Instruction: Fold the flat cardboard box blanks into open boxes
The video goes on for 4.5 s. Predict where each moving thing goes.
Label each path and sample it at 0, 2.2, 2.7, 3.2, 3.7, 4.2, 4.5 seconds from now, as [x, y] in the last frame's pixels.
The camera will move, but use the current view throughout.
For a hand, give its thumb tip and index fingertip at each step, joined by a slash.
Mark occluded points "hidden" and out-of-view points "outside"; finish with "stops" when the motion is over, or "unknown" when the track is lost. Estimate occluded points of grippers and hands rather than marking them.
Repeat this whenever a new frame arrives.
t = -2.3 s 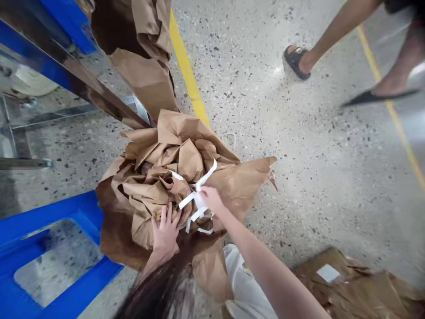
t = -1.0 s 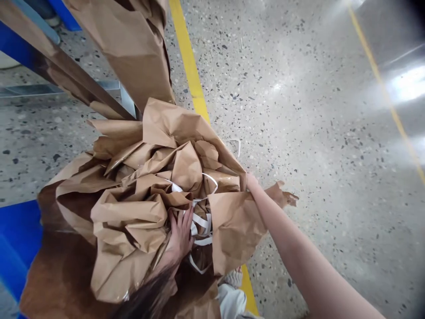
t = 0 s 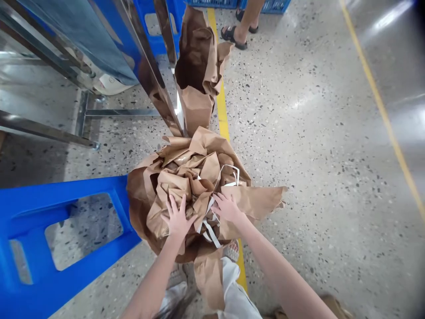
brown bag of crumpled paper: [193, 195] [304, 251] [304, 251] hidden hidden hidden hidden

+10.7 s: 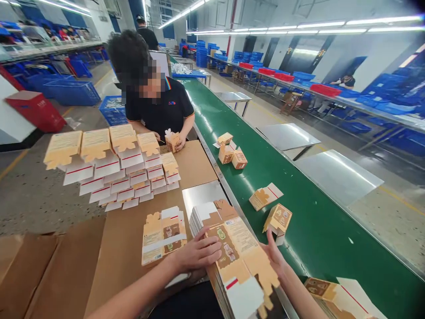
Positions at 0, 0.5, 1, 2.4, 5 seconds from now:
stack of flat box blanks: [232, 257] [224, 225] stops
stack of flat box blanks: [164, 237] [167, 239] [163, 246] [154, 255] hidden
left hand: [211, 254]/[221, 255] [170, 230]/[176, 222] [171, 243]/[168, 243] [169, 267]/[174, 244] outside
right hand: [257, 230]/[242, 239] [228, 218]/[229, 216] [185, 239]/[180, 224] [209, 226]/[213, 234] unknown

